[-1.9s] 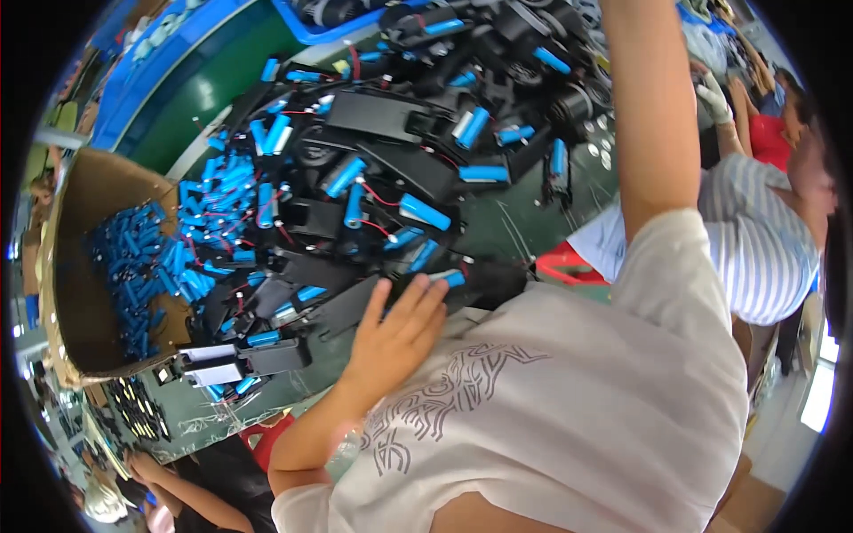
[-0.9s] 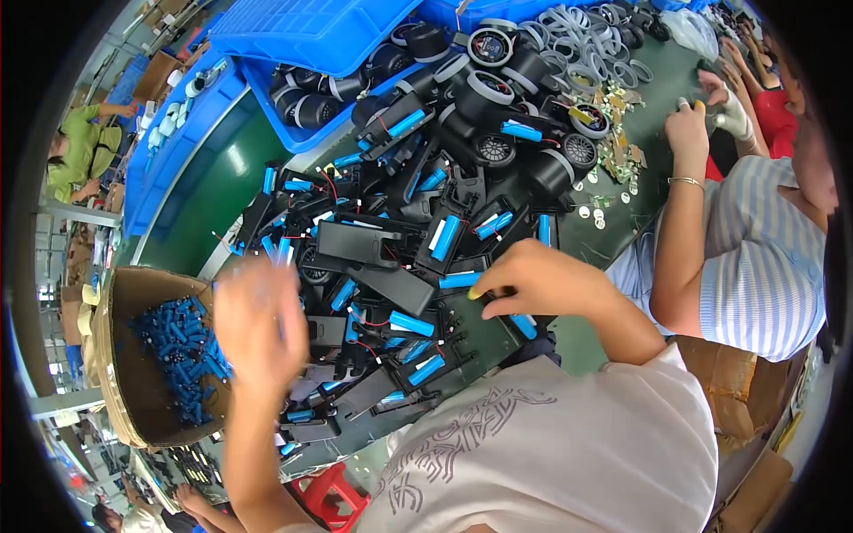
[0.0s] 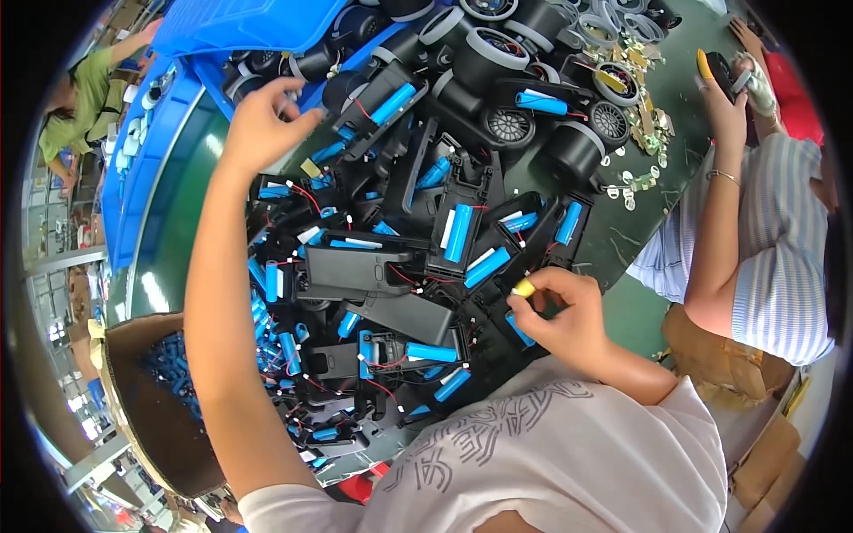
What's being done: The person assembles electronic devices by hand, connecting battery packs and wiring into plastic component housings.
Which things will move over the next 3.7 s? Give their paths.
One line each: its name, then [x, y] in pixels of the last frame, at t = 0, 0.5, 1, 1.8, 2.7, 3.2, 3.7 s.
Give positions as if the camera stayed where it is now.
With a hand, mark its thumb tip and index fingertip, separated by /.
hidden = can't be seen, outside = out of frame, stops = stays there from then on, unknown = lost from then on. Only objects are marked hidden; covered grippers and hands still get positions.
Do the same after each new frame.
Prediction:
black housing with blue battery: [513, 329] [397, 181] [300, 154] hidden [298, 361] [291, 424] [219, 323]
black fan head with grey ring and wired circuit board: [248, 91] [266, 102] [266, 211] [267, 242] [261, 333] [349, 432] [269, 359]
left hand: [314, 115]/[302, 86] [250, 102]/[243, 87] [215, 187]/[213, 160] [201, 179]/[196, 160] [222, 422]/[203, 373] [208, 515]/[206, 513] [159, 359]/[146, 304]
right hand: [517, 304]/[523, 291] [343, 106]/[354, 97] [246, 185]/[249, 167] [257, 195]/[247, 185] [354, 394]/[257, 352] [293, 408]/[248, 402] [224, 189]/[230, 339]

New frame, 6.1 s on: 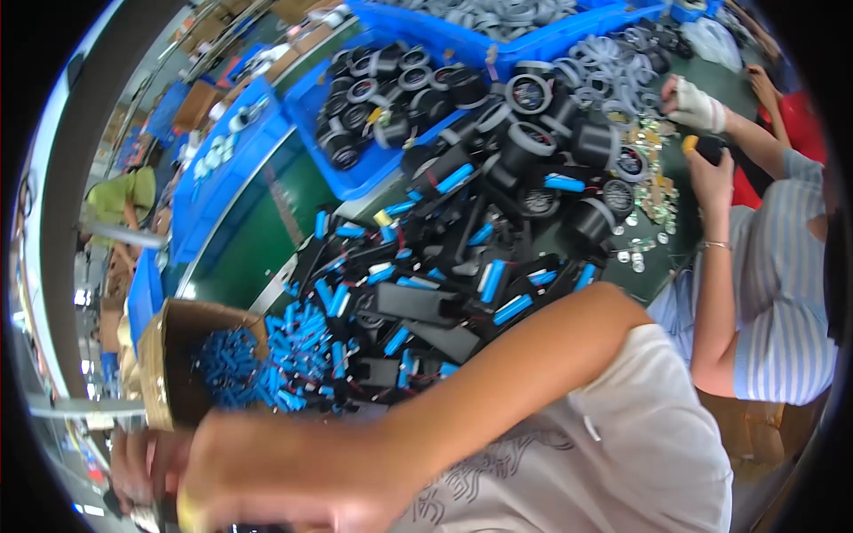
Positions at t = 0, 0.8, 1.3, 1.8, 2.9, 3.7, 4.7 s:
black housing with blue battery: hidden [243, 378] [246, 375] [247, 370] [186, 219] hidden hidden
black fan head with grey ring and wired circuit board: hidden [303, 369] [305, 365] [306, 364] [207, 210] hidden hidden
black housing with blue battery: [446, 177] [446, 177] [446, 177] [446, 177] [440, 179] [427, 170] [406, 195]
black fan head with grey ring and wired circuit board: hidden hidden hidden hidden hidden [400, 127] [372, 223]
left hand: [188, 344]/[177, 320] [204, 366]/[181, 329] [208, 362]/[187, 327] [207, 365]/[187, 325] [161, 205]/[154, 194] [388, 123]/[394, 112] [364, 199]/[370, 186]
right hand: outside/[213, 512] [328, 389]/[275, 336] [330, 386]/[278, 331] [331, 385]/[278, 334] [448, 190]/[441, 169] [448, 158]/[449, 157] [377, 197]/[379, 193]

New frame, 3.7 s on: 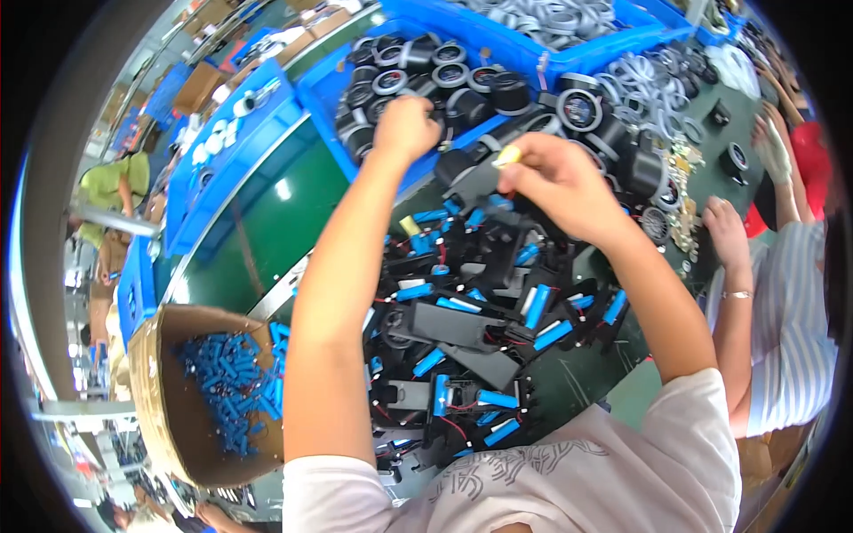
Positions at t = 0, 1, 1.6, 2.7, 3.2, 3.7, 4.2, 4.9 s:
black housing with blue battery: [477, 183] [458, 209] [456, 210] [396, 248] [383, 255] [379, 269] [304, 220] [251, 227]
black fan head with grey ring and wired circuit board: [433, 127] [430, 244] [422, 253] [377, 283] [376, 309] [392, 313] [304, 247] [240, 245]
black housing with blue battery: hidden hidden [503, 175] [503, 175] [503, 175] [503, 175] [484, 195] [459, 223]
left hand: [416, 120]/[422, 109] [402, 208]/[407, 193] [395, 215]/[391, 194] [343, 229]/[329, 206] [329, 289]/[338, 242] [305, 280]/[308, 237] [249, 218]/[250, 193] [394, 122]/[399, 100]
right hand: [503, 172]/[502, 171] [418, 207]/[418, 202] [418, 212]/[418, 204] [416, 273]/[369, 175] [381, 323]/[339, 251] [368, 311]/[349, 234] [465, 181]/[454, 129] [503, 210]/[500, 172]

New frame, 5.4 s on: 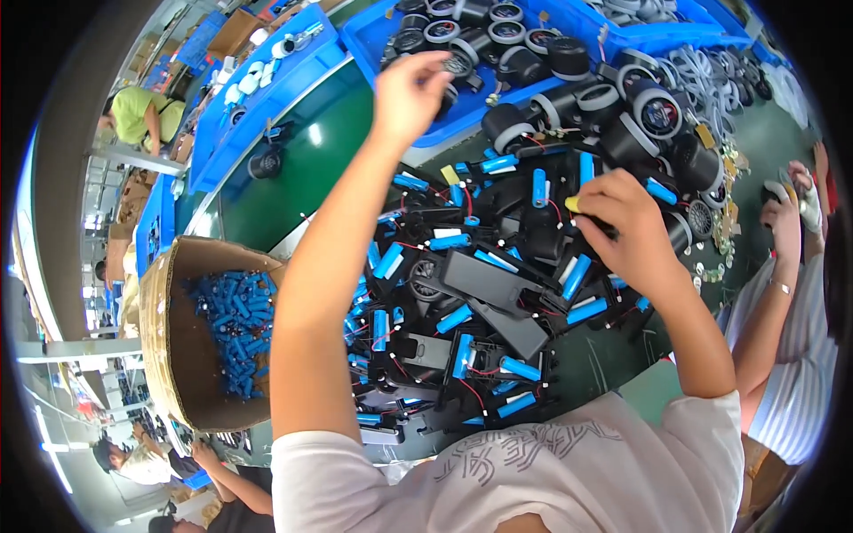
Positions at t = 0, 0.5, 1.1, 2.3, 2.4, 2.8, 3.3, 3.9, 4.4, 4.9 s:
black housing with blue battery: [540, 200] [583, 201] [593, 210] [513, 212] [507, 214] [523, 204] [496, 200] [509, 204] [504, 203] [454, 166]
black fan head with grey ring and wired circuit board: [441, 97] [519, 205] [531, 200] hidden hidden hidden hidden hidden hidden [437, 188]
left hand: [447, 78]/[448, 60] [476, 165]/[491, 147] [523, 200]/[523, 186] [464, 185]/[465, 174] [461, 189]/[458, 177] [443, 182]/[451, 161] [440, 158]/[442, 143] [450, 162]/[452, 146] [452, 158]/[456, 144] [409, 145]/[407, 123]
right hand: [587, 222]/[583, 207] [586, 201]/[593, 186] [555, 221]/[558, 178] [467, 192]/[457, 163] [468, 195]/[461, 173] [482, 154]/[483, 152] [459, 155]/[463, 148] [468, 160]/[470, 152] [475, 159]/[476, 159] [476, 168]/[445, 86]

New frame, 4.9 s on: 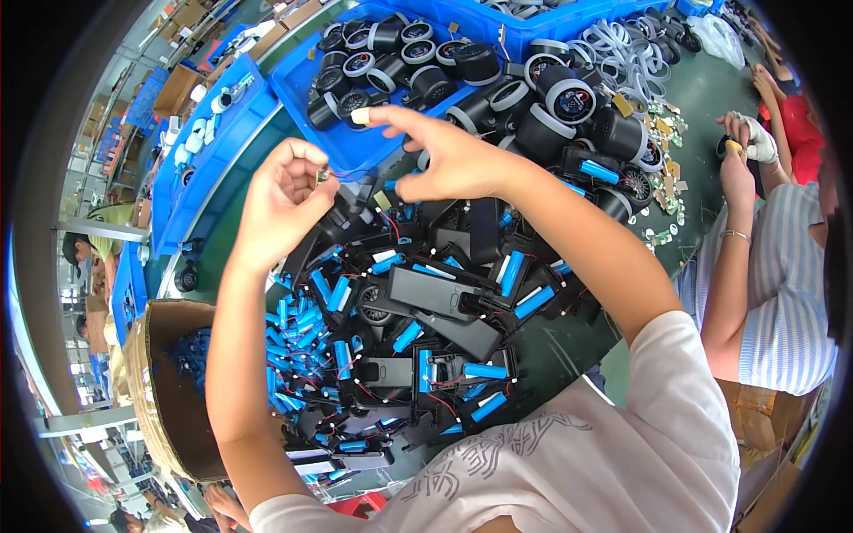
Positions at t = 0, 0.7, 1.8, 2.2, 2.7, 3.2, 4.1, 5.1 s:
black housing with blue battery: [357, 200] [337, 187] [228, 174] [235, 175] [254, 178] stops
black fan head with grey ring and wired circuit board: [339, 225] [322, 243] [235, 203] [228, 218] [212, 264] stops
black housing with blue battery: hidden hidden [439, 177] [439, 180] [458, 157] [475, 165] [454, 189] [422, 198]
black fan head with grey ring and wired circuit board: hidden hidden hidden [382, 115] [370, 121] [371, 123] [371, 127] [388, 171]
left hand: [332, 184]/[326, 164] [276, 208]/[282, 167] [204, 176]/[202, 167] [276, 139]/[264, 119] [425, 113]/[409, 102] [384, 153]/[395, 137] [312, 167]/[313, 159] [369, 154]/[368, 138]
right hand: [397, 191]/[354, 121] [346, 258]/[328, 213] [470, 154]/[469, 148] [478, 156]/[477, 151] [459, 137]/[460, 131] [459, 124]/[458, 122] [422, 149]/[423, 148] [387, 146]/[389, 147]

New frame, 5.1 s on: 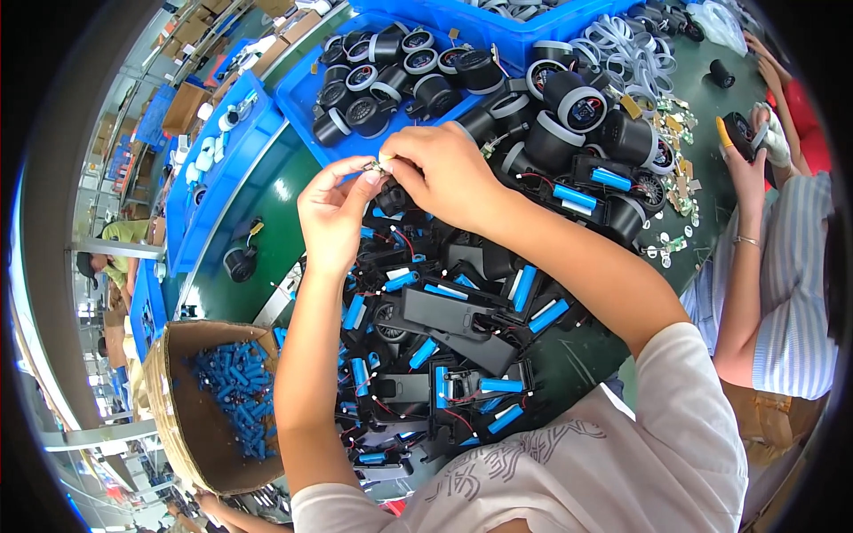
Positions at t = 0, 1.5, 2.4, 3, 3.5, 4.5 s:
black housing with blue battery: [426, 223] [385, 228] [244, 213] [250, 224] stops
black fan head with grey ring and wired circuit board: [391, 197] [387, 279] [257, 235] [239, 259] stops
black housing with blue battery: [397, 280] [397, 280] [397, 280] [395, 267] [433, 219] [416, 230]
black fan head with grey ring and wired circuit board: hidden hidden hidden hidden [362, 113] [386, 200]
left hand: [374, 175]/[372, 158] [319, 243]/[324, 200] [223, 215]/[221, 198] [313, 146]/[308, 130] [392, 139]/[385, 135] [367, 177]/[367, 162]
right hand: [391, 166]/[393, 167] [385, 275]/[343, 217] [440, 187]/[446, 175] [401, 254]/[402, 247] [427, 179]/[424, 169] [391, 172]/[393, 170]

